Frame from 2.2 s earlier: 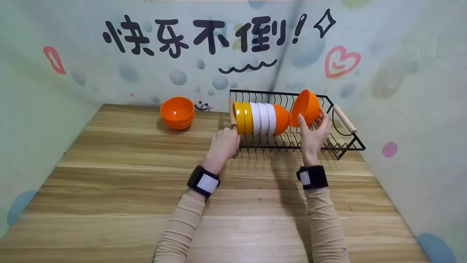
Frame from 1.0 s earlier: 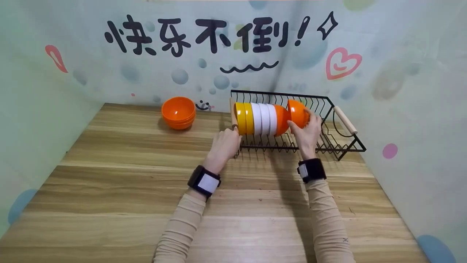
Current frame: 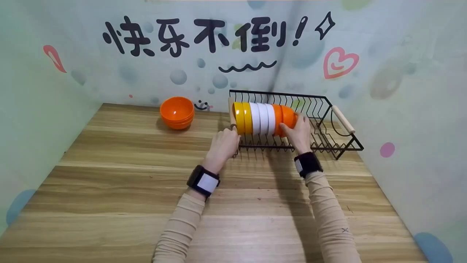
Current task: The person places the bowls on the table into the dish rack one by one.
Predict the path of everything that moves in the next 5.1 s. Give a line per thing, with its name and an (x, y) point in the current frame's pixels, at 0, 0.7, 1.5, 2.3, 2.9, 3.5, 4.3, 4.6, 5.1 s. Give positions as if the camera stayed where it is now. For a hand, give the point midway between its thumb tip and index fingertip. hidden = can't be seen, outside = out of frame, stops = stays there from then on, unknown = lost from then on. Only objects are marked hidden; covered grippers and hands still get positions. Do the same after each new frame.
orange plastic bowl: (177, 110) (177, 110) (177, 110) (177, 110) (178, 108) (177, 108) (177, 109) (180, 104) (191, 100)
left hand: (237, 126) (237, 126) (237, 127) (208, 110) (189, 114) (184, 115) (184, 113) (184, 110) (193, 109)
right hand: (287, 113) (286, 112) (288, 114) (280, 120) stops

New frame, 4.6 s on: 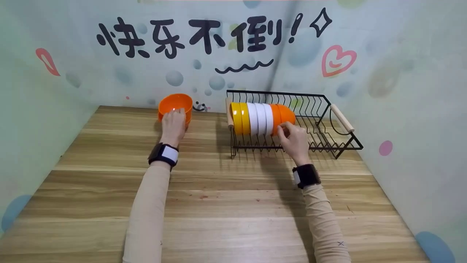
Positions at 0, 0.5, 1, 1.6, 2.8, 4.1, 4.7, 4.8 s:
orange plastic bowl: (176, 106) (188, 102) (219, 100) (251, 112) (268, 113) (314, 112) (310, 111) (310, 111)
left hand: (181, 112) (189, 111) (217, 113) (246, 124) (235, 120) (230, 128) stops
right hand: (278, 123) (279, 122) (274, 115) (268, 109) (281, 106) (322, 108) (314, 106) (312, 106)

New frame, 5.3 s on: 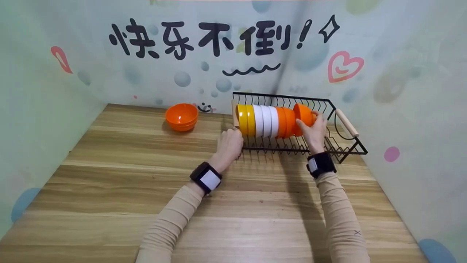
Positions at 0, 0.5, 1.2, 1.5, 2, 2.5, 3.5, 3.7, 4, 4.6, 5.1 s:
orange plastic bowl: (182, 115) (182, 115) (182, 115) (182, 115) (182, 115) (182, 115) (183, 113) (183, 113) (183, 114) (187, 108) (199, 109)
left hand: (236, 129) (237, 130) (236, 130) (236, 130) (236, 128) (235, 127) (189, 119) (188, 120) (187, 119) (190, 114) (202, 117)
right hand: (304, 110) (296, 112) (294, 112) (295, 112) (297, 113) (292, 119) (290, 123) stops

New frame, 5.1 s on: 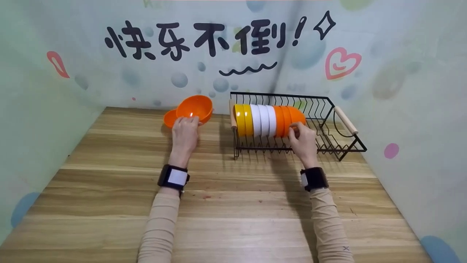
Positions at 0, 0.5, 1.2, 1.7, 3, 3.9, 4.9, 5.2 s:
orange plastic bowl: (195, 110) (215, 109) (251, 117) (261, 124) (274, 121) (292, 117) (326, 111) (324, 109)
left hand: (199, 117) (217, 119) (247, 131) (252, 134) (248, 125) (236, 133) stops
right hand: (289, 123) (287, 122) (270, 113) (269, 115) (284, 112) (302, 109) (337, 103) (335, 98)

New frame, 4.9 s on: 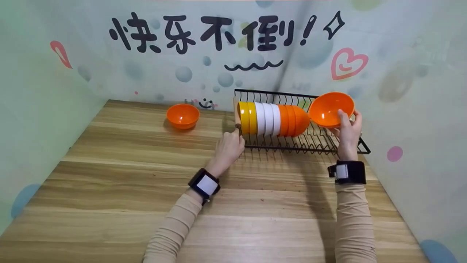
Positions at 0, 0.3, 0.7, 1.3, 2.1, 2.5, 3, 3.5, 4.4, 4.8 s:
orange plastic bowl: (331, 110) (330, 107) (328, 107) (317, 110) (307, 118) stops
left hand: (239, 130) (240, 130) (239, 129) (239, 128) (239, 129) (238, 129) (238, 130) (239, 128) (231, 120) (205, 109)
right hand: (342, 103) (341, 98) (334, 94) (318, 97) (304, 105) (303, 106) (303, 105) (301, 111) (286, 127) (286, 126)

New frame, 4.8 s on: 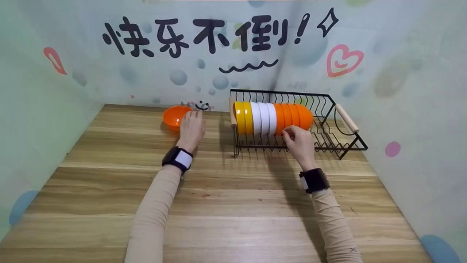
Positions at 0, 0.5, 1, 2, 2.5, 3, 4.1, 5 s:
orange plastic bowl: (176, 118) (179, 115) (180, 117) (201, 111) (220, 104) (252, 115) (266, 120) (293, 112)
left hand: (201, 111) (183, 120) (186, 122) (205, 118) (222, 116) (245, 126) (239, 122) (234, 132)
right hand: (282, 126) (283, 126) (283, 126) (282, 126) (278, 121) (277, 113) (281, 113) (307, 107)

